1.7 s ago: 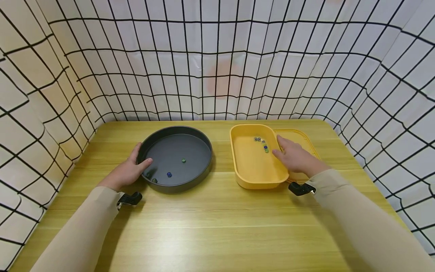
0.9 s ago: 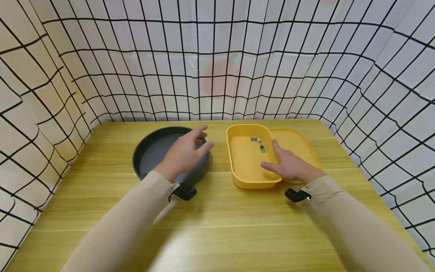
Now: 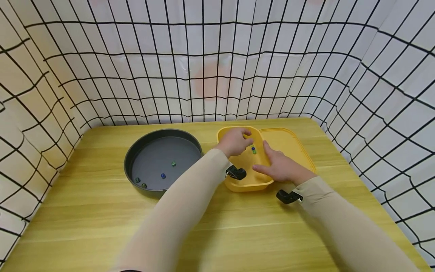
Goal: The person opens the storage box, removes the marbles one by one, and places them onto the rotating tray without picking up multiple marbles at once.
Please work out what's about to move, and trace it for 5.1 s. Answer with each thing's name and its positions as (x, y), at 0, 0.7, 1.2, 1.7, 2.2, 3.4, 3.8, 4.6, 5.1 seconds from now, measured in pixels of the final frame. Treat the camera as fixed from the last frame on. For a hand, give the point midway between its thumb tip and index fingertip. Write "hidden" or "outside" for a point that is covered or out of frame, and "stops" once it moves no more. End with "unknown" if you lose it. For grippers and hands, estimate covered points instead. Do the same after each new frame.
green glass marble: (254, 152) hidden hidden hidden (249, 142) (190, 142) (175, 144) (183, 152) (190, 160)
left hand: (260, 138) (262, 153) (263, 157) (264, 152) (257, 144) (200, 142) (186, 145) (180, 146) (193, 142)

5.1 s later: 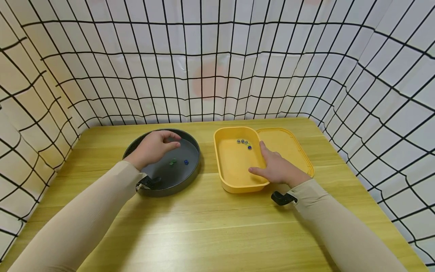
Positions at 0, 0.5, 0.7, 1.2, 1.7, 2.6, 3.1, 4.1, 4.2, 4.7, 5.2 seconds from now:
dark blue glass marble: (249, 148) (249, 148) (249, 148) hidden hidden hidden (250, 137) (157, 139) (157, 139) (186, 170) (186, 170)
left hand: (191, 142) (239, 132) (249, 132) (260, 144) (258, 147) (262, 153) (259, 139) (170, 140) (170, 140) (171, 140) (219, 132)

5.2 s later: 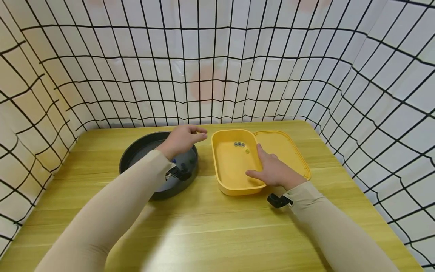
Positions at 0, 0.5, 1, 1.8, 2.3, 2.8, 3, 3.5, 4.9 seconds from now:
yellow glass marble: (247, 150) (247, 150) (247, 150) hidden hidden hidden hidden (223, 126) (191, 161)
left hand: (216, 134) (251, 140) (254, 145) (256, 153) (257, 154) (257, 151) (257, 147) (232, 129) (178, 143)

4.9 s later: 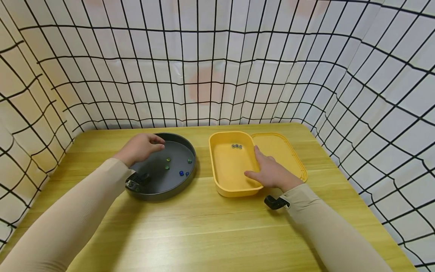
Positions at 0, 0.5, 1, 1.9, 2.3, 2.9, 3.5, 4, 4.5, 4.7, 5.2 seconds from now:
clear bluish glass marble: (240, 147) (240, 147) (240, 147) hidden hidden hidden hidden (211, 138) (174, 145) (169, 146) (174, 152)
left hand: (176, 145) (222, 130) (249, 135) (251, 147) (254, 153) (254, 154) (252, 144) (221, 139) (185, 146) stops

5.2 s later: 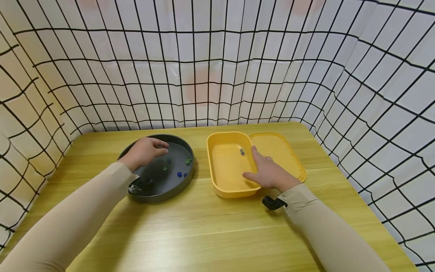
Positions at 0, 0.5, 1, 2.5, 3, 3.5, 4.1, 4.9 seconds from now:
clear bluish glass marble: (171, 155) (177, 162) (184, 169) stops
clear bluish glass marble: (243, 153) (243, 153) (243, 153) (242, 149) (187, 134) (160, 145) (179, 169) (179, 169)
left hand: (180, 148) (237, 148) (252, 160) (248, 150) (197, 135) (173, 145) (186, 142) (248, 144)

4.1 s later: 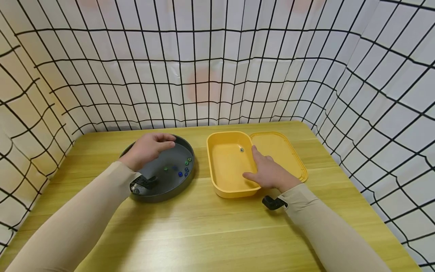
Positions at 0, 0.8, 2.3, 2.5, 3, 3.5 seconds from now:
clear bluish glass marble: (241, 150) (241, 150) hidden (249, 145) (219, 137) (170, 149)
left hand: (187, 141) (249, 144) (254, 151) (253, 145) (228, 137) (185, 147)

